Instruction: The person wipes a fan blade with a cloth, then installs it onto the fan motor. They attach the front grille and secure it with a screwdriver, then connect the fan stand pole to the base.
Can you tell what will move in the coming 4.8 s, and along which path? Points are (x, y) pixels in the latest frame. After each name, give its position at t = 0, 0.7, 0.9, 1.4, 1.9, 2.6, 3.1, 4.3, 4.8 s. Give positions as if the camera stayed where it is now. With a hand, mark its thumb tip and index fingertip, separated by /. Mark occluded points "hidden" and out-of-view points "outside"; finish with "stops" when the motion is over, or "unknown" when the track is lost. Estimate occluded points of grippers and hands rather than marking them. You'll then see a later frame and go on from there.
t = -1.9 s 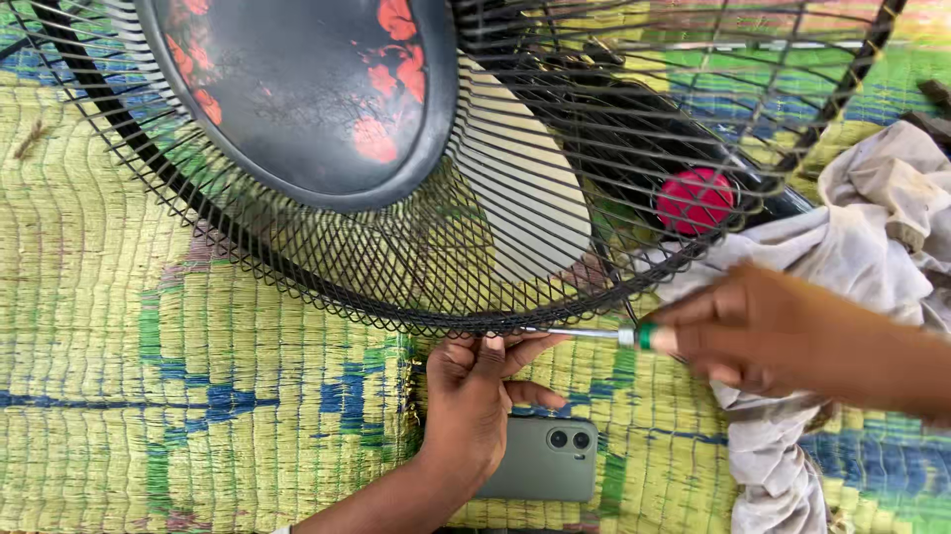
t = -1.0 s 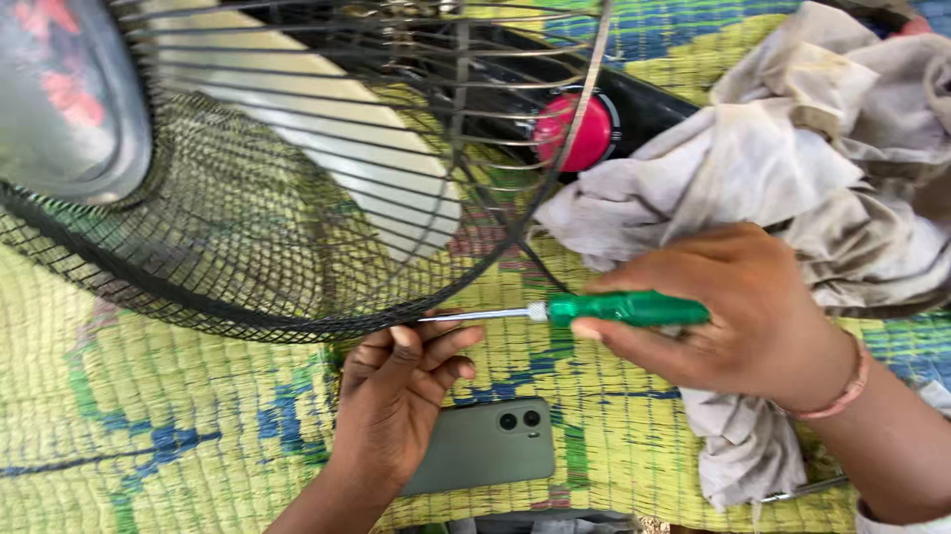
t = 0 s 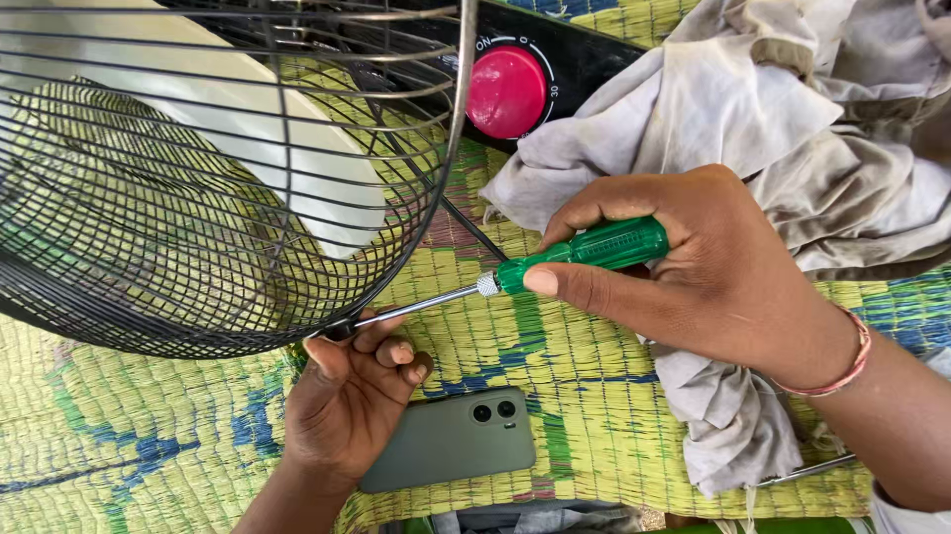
black pedestal fan: (208, 148) (222, 149) (220, 148) (196, 161) (158, 152) (218, 128) (231, 106) (212, 94) (183, 88)
green-handled screwdriver: (514, 277) (518, 270) (517, 275) (491, 301) (467, 325) (531, 315) (486, 299) (550, 299) (582, 268)
left hand: (313, 340)/(360, 323) (322, 340)/(364, 312) (323, 339)/(366, 311) (373, 341)/(388, 325) (349, 346)/(382, 345) (335, 325)/(379, 327) (336, 318)/(371, 346) (315, 314)/(371, 311) (290, 313)/(306, 366)
right hand: (543, 288)/(555, 263) (548, 282)/(560, 256) (547, 284)/(558, 261) (558, 326)/(572, 241) (559, 297)/(470, 284) (557, 295)/(575, 297) (559, 291)/(481, 270) (551, 289)/(598, 304) (574, 294)/(591, 262)

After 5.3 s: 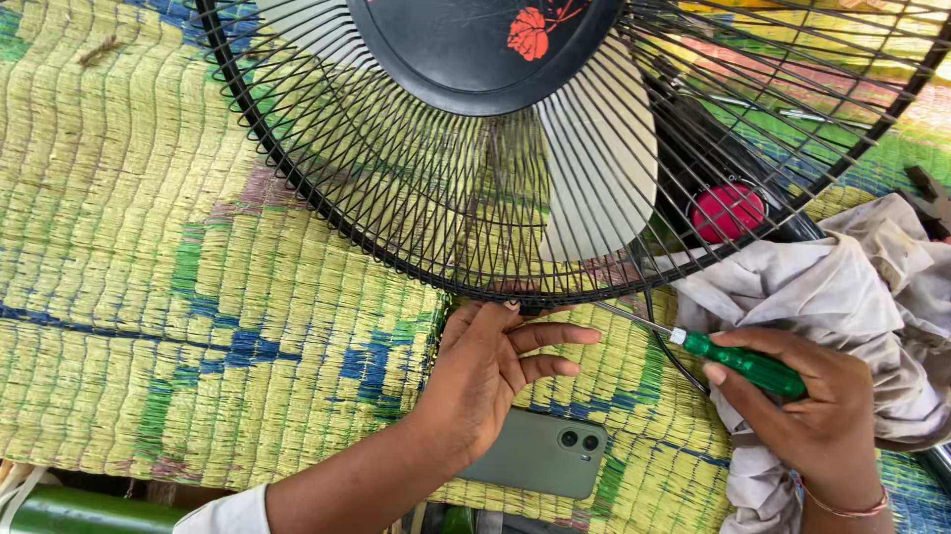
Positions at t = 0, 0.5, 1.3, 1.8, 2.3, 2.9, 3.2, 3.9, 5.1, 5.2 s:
black pedestal fan: (550, 111) (560, 119) (565, 121) (566, 114) (564, 118) (574, 115) (573, 109) (570, 115) (557, 103) (556, 105)
green-handled screwdriver: (698, 344) (769, 434) (599, 338) (642, 410) (654, 367) (572, 311) (582, 332) (628, 349) (673, 478) (663, 468)
left hand: (508, 299)/(518, 320) (515, 301)/(544, 299) (523, 307)/(541, 313) (522, 309)/(536, 314) (518, 306)/(547, 308) (522, 303)/(552, 306) (524, 303)/(546, 307) (520, 305)/(549, 313) (521, 308)/(539, 316) (522, 309)/(540, 314)
right hand: (719, 373)/(731, 341) (816, 450)/(822, 406) (582, 350)/(587, 316) (641, 438)/(670, 406) (653, 369)/(678, 348) (532, 308)/(557, 284) (549, 329)/(579, 303) (625, 336)/(654, 329) (658, 523)/(680, 487) (667, 504)/(689, 478)

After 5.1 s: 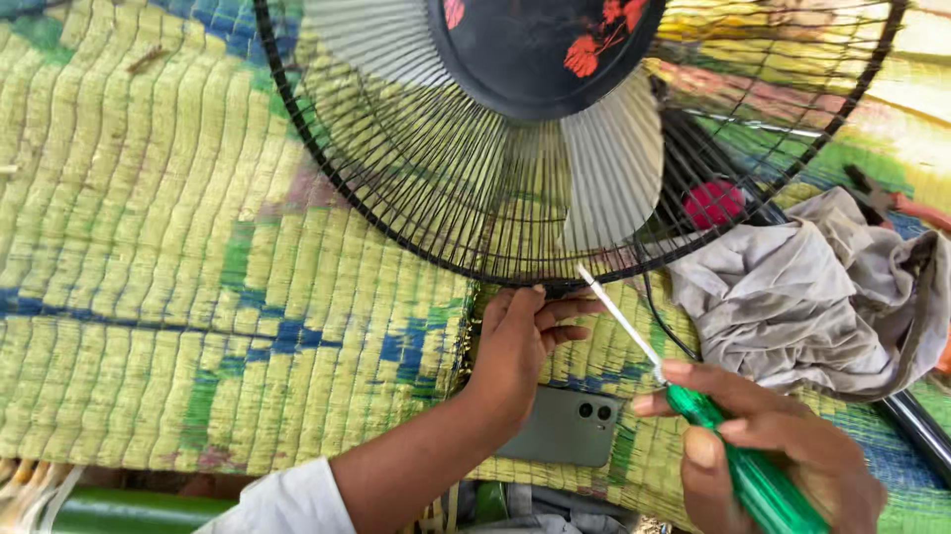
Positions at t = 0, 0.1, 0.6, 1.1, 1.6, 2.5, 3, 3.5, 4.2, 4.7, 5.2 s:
black pedestal fan: (568, 107) (566, 108) (573, 109) (573, 117) (569, 107) (568, 102) (547, 100) (560, 101) (561, 97) (564, 95) (572, 96)
green-handled screwdriver: (691, 403) (681, 398) (678, 351) (666, 313) (668, 358) (698, 315) (697, 316) (705, 316) (665, 384) (675, 334) (670, 435)
left hand: (534, 288)/(550, 296) (535, 291)/(550, 295) (536, 288)/(561, 294) (533, 285)/(570, 286) (535, 283)/(559, 300) (537, 284)/(560, 294) (537, 287)/(567, 288) (542, 293)/(573, 296) (541, 292)/(563, 305) (538, 292)/(562, 301) (534, 289)/(553, 299)
right hand: (680, 443)/(698, 408) (686, 426)/(704, 403) (670, 319)/(694, 332) (627, 286)/(655, 299) (627, 321)/(659, 345) (731, 280)/(727, 313) (703, 279)/(717, 312) (668, 274)/(686, 311) (628, 343)/(611, 358) (631, 305)/(611, 334) (642, 380)/(604, 374)

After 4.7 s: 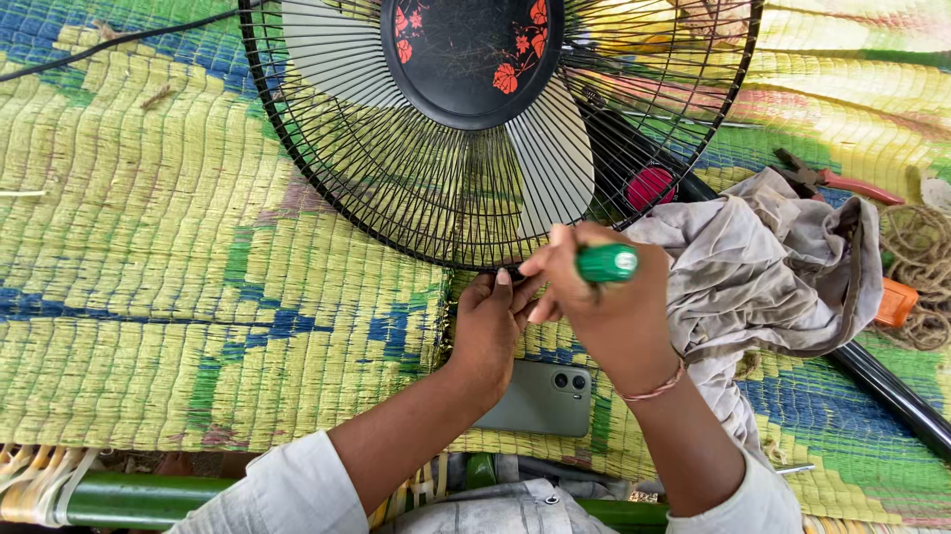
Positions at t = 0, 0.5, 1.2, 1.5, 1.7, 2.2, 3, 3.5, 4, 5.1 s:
black pedestal fan: (498, 107) (507, 108) (496, 116) (493, 110) (491, 111) (487, 106) (480, 107) (479, 104) (473, 94) (626, 36)
green-handled screwdriver: (591, 264) (606, 350) (599, 312) (606, 233) (612, 237) (735, 276) (706, 299) (721, 297) (903, 253) (832, 301)
dirty grey-white cloth: (750, 274) (750, 274) (750, 274) (750, 274) (750, 274) (750, 274) (750, 274) (750, 274) (750, 274) (727, 275)
left hand: (502, 271)/(524, 277) (499, 270)/(516, 277) (497, 265)/(521, 275) (496, 265)/(518, 271) (499, 263)/(521, 266) (516, 262)/(528, 264) (522, 261)/(536, 268) (518, 261)/(530, 274) (524, 272)/(517, 288) (571, 295)/(599, 266)
right hand: (553, 244)/(546, 275) (571, 303)/(548, 311) (561, 268)/(538, 275) (569, 200)/(547, 229) (570, 208)/(550, 233) (777, 254)/(730, 285) (666, 252)/(646, 269) (743, 264)/(697, 263) (864, 225)/(919, 198) (728, 325)/(752, 292)

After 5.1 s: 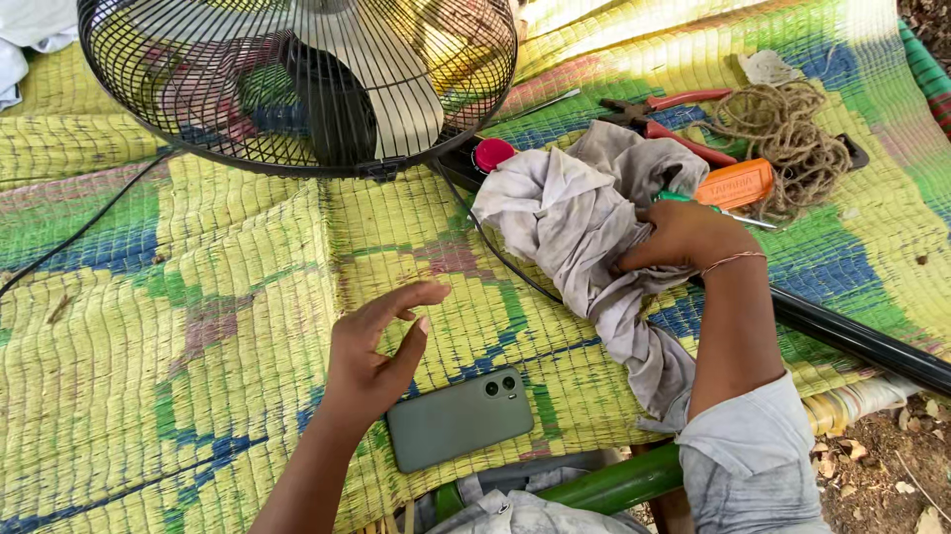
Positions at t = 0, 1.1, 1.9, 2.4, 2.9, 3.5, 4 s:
black pedestal fan: (334, 89) (368, 36) (128, 65) (123, 124) (79, 121) (67, 114) (47, 108)
dirty grey-white cloth: (587, 230) (587, 216) (426, 198) (423, 226) (413, 213) (425, 215) (441, 221)
left hand: (422, 321)/(432, 284) (419, 114)/(435, 122) (201, 117)/(186, 121) (219, 184)/(216, 233) (263, 155)/(264, 147) (289, 152)/(275, 180) (297, 148)/(266, 180)
right hand: (619, 271)/(636, 229) (616, 260)/(649, 235) (483, 216)/(504, 183) (481, 253)/(489, 218) (465, 237)/(483, 212) (476, 230)/(490, 207) (484, 249)/(469, 221)

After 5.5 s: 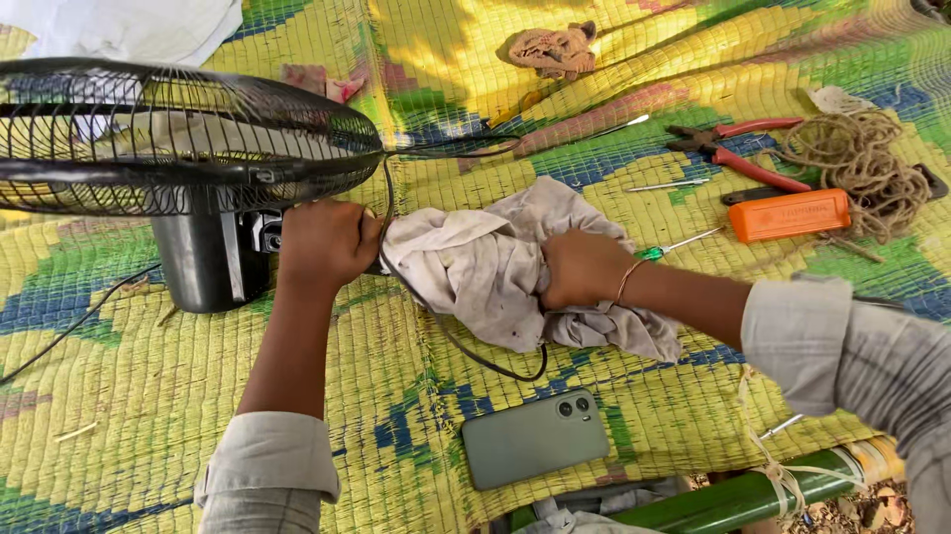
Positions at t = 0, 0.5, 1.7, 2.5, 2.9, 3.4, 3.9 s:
black pedestal fan: (208, 178) (205, 177) (288, 181) (272, 185) (269, 181) (254, 193) (299, 185)
dirty grey-white cloth: (502, 270) (492, 269) (784, 144) (772, 160) stops
left hand: (373, 219)/(352, 234) (375, 219)/(367, 226) (458, 243)/(450, 207) (464, 287)/(488, 241) (467, 287)/(487, 260) (467, 280)/(479, 251) (512, 273)/(533, 218)
right hand: (551, 302)/(566, 277) (530, 298)/(533, 244) (693, 166)/(697, 158) (542, 296)/(538, 296) (543, 304)/(547, 290) (529, 281)/(542, 247) (627, 281)/(648, 249)

